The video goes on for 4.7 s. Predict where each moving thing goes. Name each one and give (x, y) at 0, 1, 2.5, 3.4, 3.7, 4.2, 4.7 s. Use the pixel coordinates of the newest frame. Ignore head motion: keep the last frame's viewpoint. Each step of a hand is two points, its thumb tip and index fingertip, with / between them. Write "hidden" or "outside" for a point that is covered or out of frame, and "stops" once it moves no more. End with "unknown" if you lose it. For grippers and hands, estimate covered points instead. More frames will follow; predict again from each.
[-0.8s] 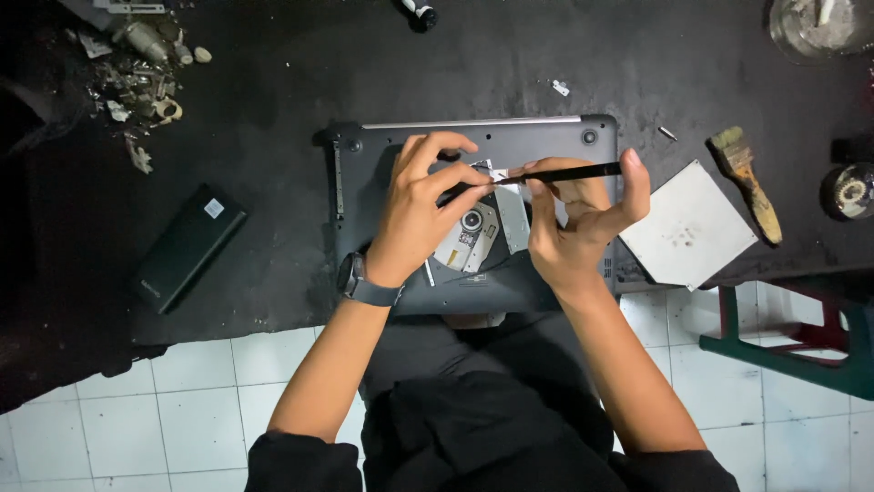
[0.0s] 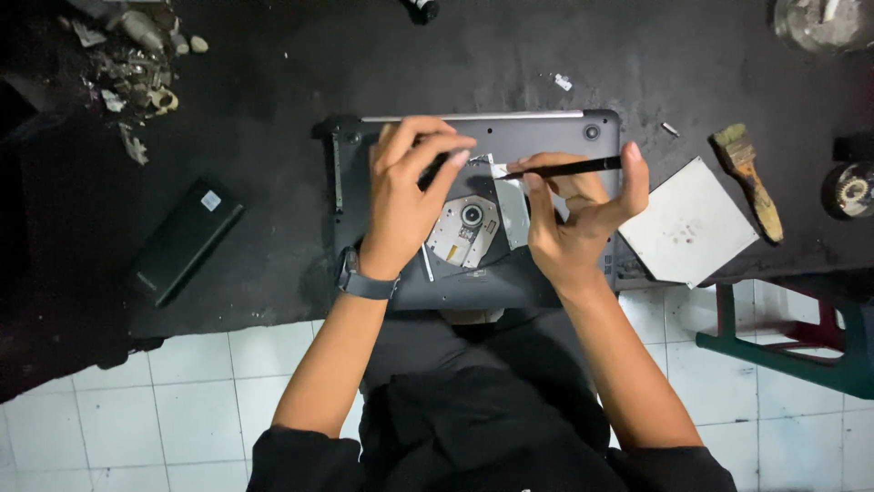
black precision screwdriver: (565, 168) (662, 154) (508, 209) (515, 200) stops
left hand: (466, 155)/(475, 149) (439, 141)/(454, 135) (485, 179)/(478, 156) stops
right hand: (535, 171)/(631, 139) (648, 144)/(760, 154) (500, 212)/(522, 209) (513, 207)/(540, 192) (510, 206)/(537, 193) (512, 206)/(540, 196) (507, 205)/(539, 203)

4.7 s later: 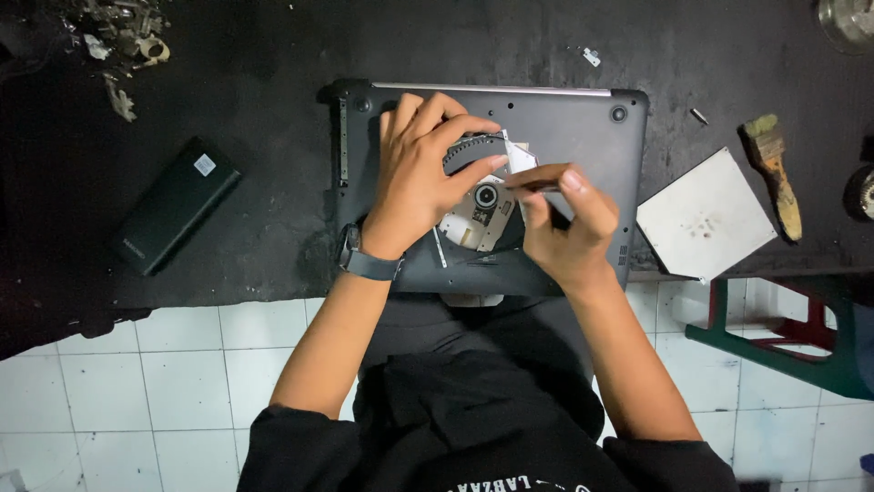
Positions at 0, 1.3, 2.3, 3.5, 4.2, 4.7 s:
black precision screwdriver: (539, 186) (663, 174) (639, 166) (590, 166) (564, 194) (557, 201)
left hand: (505, 158)/(498, 133) (503, 159)/(498, 135) (574, 284)/(577, 278) (492, 198)/(468, 144) (485, 200)/(467, 144) (484, 199)/(467, 147)
right hand: (528, 187)/(570, 187) (642, 163)/(753, 174) (631, 156)/(708, 117) (570, 162)/(556, 164) (513, 191)/(523, 181) (508, 191)/(516, 184)

